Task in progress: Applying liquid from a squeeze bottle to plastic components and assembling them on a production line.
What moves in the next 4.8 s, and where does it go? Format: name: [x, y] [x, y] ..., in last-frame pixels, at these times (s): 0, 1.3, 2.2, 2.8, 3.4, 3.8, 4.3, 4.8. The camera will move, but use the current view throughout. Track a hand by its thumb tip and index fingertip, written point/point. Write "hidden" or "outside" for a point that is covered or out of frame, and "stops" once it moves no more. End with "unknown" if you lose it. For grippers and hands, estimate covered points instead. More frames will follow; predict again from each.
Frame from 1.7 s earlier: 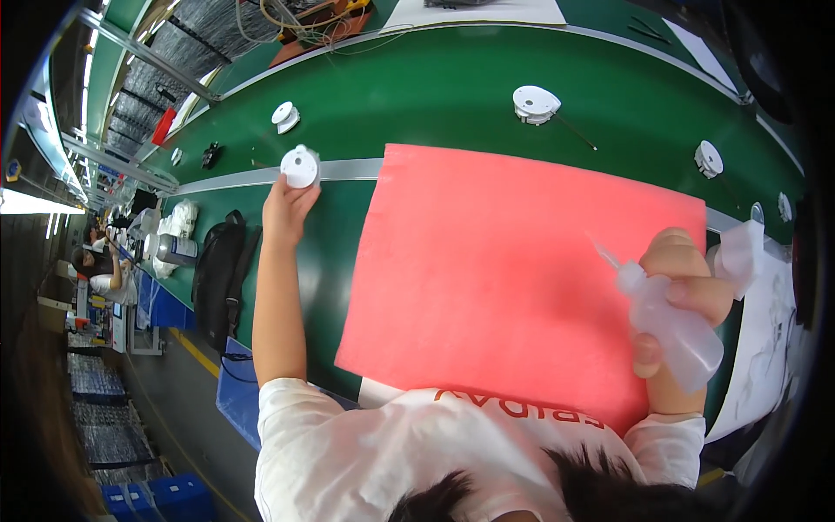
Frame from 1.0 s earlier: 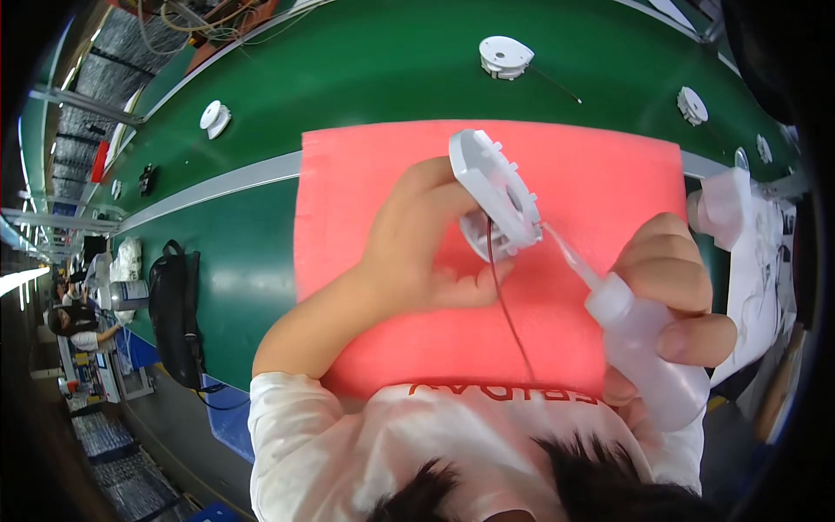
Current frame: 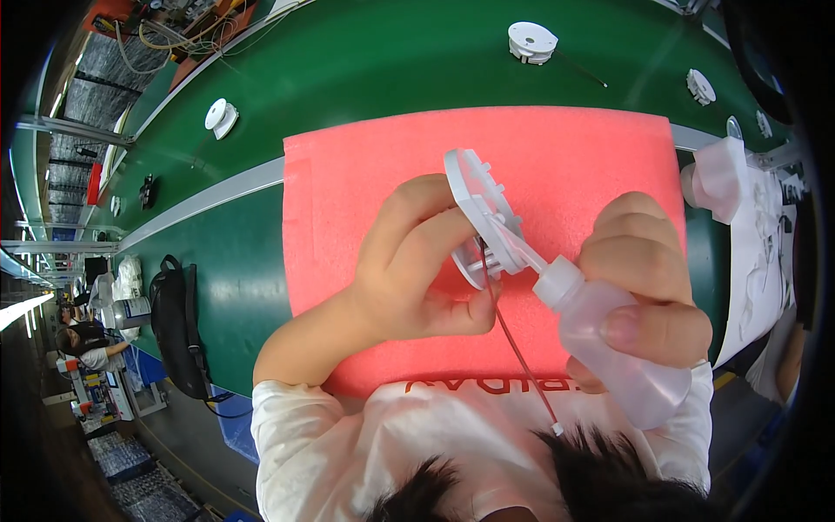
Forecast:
translucent squeeze bottle: [613, 342] [595, 372] [581, 381] [571, 384] [617, 394] [628, 393] [580, 400] [568, 409]
white plastic assembly with wire: [483, 218] [454, 213] [430, 221] [391, 206] [381, 168] [396, 179] [380, 196] [370, 194]
left hand: [481, 267]/[490, 208] [430, 239]/[432, 175] [370, 181]/[453, 191] [329, 168]/[432, 179] [300, 178]/[370, 124] [442, 261]/[403, 164] [436, 272]/[394, 187] [427, 272]/[386, 185]
right hand: [551, 370]/[614, 326] [539, 345]/[591, 367] [526, 371]/[570, 390] [536, 372]/[555, 386] [558, 439]/[620, 413] [566, 453]/[643, 409] [513, 450]/[587, 412] [502, 444]/[567, 420]

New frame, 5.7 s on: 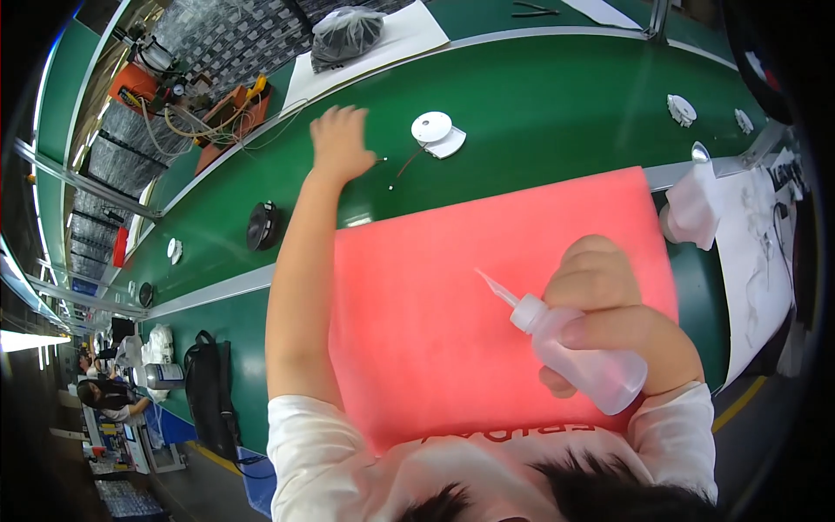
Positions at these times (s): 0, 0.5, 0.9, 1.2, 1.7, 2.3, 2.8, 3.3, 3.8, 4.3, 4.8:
translucent squeeze bottle: [583, 355] [653, 325] [646, 357] [598, 358] [565, 379] [566, 375] [555, 390] [555, 400] [558, 394] [549, 396] [554, 391]
white plastic assembly with wire: [369, 216] [337, 171] stops
white plastic assembly with wire: [437, 133] [451, 107] [402, 208] [430, 237] [440, 267] [452, 269] [443, 259] [446, 272] [445, 277] [427, 281] [411, 277]
left hand: [360, 150]/[365, 108] [434, 128]/[442, 90] [393, 225]/[381, 183] [429, 259]/[417, 208] [439, 318]/[420, 240] [452, 316]/[433, 245] [439, 289]/[424, 228] [396, 247]/[452, 238] [377, 233]/[470, 262] [382, 239]/[456, 259] [368, 240]/[451, 245]
right hand: [536, 382]/[565, 348] [578, 369]/[643, 292] [585, 402]/[666, 319] [536, 399]/[593, 325] [507, 399]/[549, 370] [533, 370]/[546, 361] [515, 375]/[545, 374] [521, 384]/[542, 394] [520, 382]/[555, 390] [525, 387]/[543, 403] [531, 380]/[549, 392]

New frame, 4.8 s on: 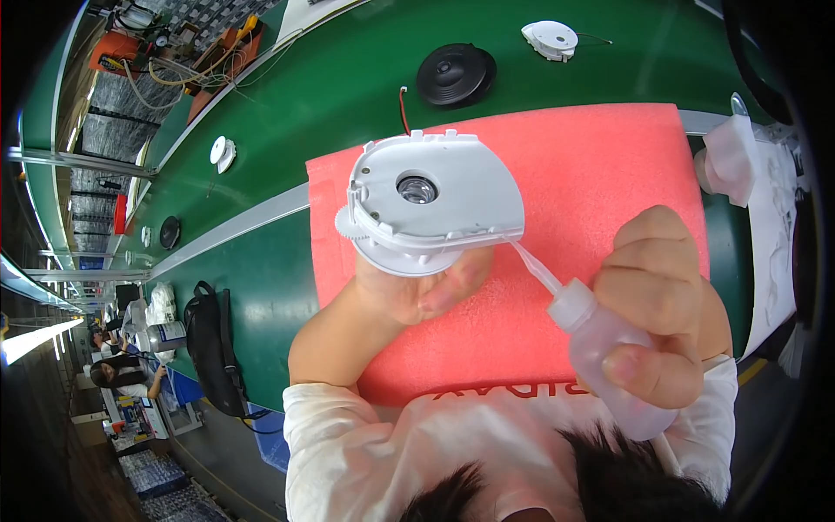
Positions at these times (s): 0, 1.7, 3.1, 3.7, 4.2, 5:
translucent squeeze bottle: [614, 360] [580, 288] [585, 333] [579, 336] [659, 164] [609, 126]
white plastic assembly with wire: [428, 201] [351, 95] stops
white plastic assembly with wire: [223, 154] [259, 125] [402, 166] [449, 212] [436, 174] [471, 188]
left hand: [371, 157]/[480, 160] [235, 132]/[245, 133] [436, 205]/[407, 168] [468, 264]/[468, 206] [456, 214]/[440, 163] [463, 203]/[464, 162]
right hand: [579, 338]/[618, 368] [529, 316]/[565, 268] [537, 386]/[595, 319] [529, 339]/[561, 322] [565, 175]/[565, 125] [615, 102]/[582, 124]

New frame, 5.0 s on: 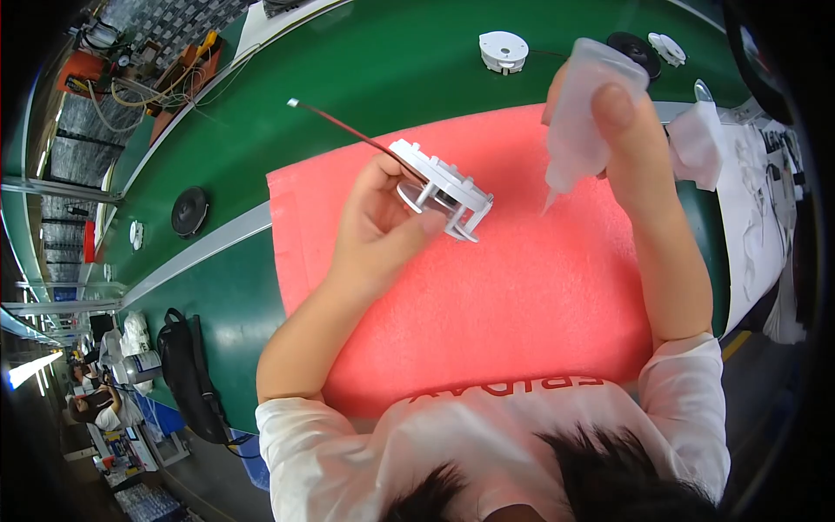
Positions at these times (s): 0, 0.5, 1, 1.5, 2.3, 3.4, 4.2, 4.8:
translucent squeeze bottle: [587, 115] [677, 300] [635, 335] [623, 346] [613, 359] [628, 345] [623, 354] [474, 163]
white plastic assembly with wire: [441, 191] [435, 212] [440, 227] [439, 231] [381, 259] [342, 280] [293, 286] [227, 149]
left hand: [432, 207]/[430, 164] [462, 260]/[459, 205] [469, 277]/[471, 226] [469, 276]/[473, 229] [429, 277]/[410, 197] [373, 199]/[445, 198] [327, 201]/[432, 194] [253, 141]/[229, 128]
right hand: [596, 87]/[555, 115] [621, 340]/[656, 227] [554, 406]/[602, 281] [539, 393]/[587, 300] [529, 418]/[564, 347] [539, 407]/[591, 337] [551, 419]/[588, 357] [460, 223]/[452, 137]

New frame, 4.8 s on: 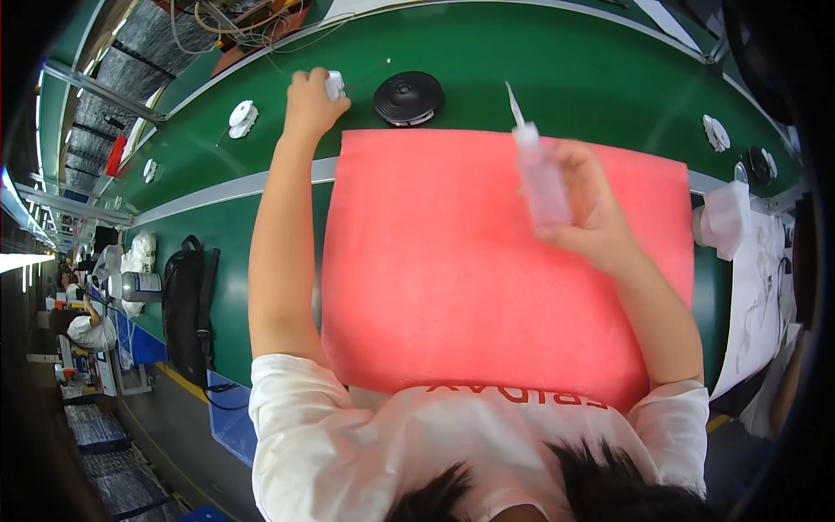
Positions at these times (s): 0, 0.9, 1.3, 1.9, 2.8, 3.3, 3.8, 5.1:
translucent squeeze bottle: [541, 183] [474, 184] stops
white plastic assembly with wire: [334, 86] [368, 116] stops
left hand: [342, 95]/[321, 75] [367, 197]/[331, 174] [332, 229]/[304, 212] outside outside unknown
right hand: [543, 222]/[556, 148] outside/[627, 511] outside unknown

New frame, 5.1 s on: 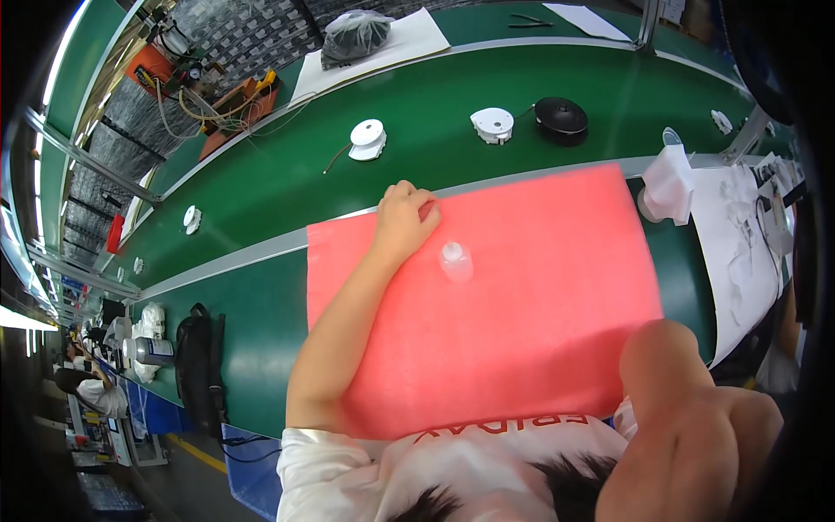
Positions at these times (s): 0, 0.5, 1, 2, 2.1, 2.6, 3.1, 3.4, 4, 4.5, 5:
white plastic assembly with wire: [367, 138] [363, 135] [349, 128] [276, 202] [268, 208] [243, 223] [227, 229] [234, 229] [231, 212] stops
left hand: [435, 209]/[432, 200] [369, 140]/[370, 151] [353, 138]/[355, 141] [255, 201]/[285, 190] [247, 209]/[277, 193] [230, 223]/[258, 203] [222, 228]/[246, 209] [220, 236]/[238, 218] [233, 215]/[232, 208] stops
right hand: outside/[697, 442] [490, 521]/[600, 385] [540, 301]/[506, 377] [170, 187]/[149, 227] [171, 202]/[151, 245] [272, 417]/[259, 472] [243, 463]/[272, 503] [248, 446]/[232, 451] [261, 393]/[261, 366] [332, 344]/[304, 303] [311, 311]/[278, 286]

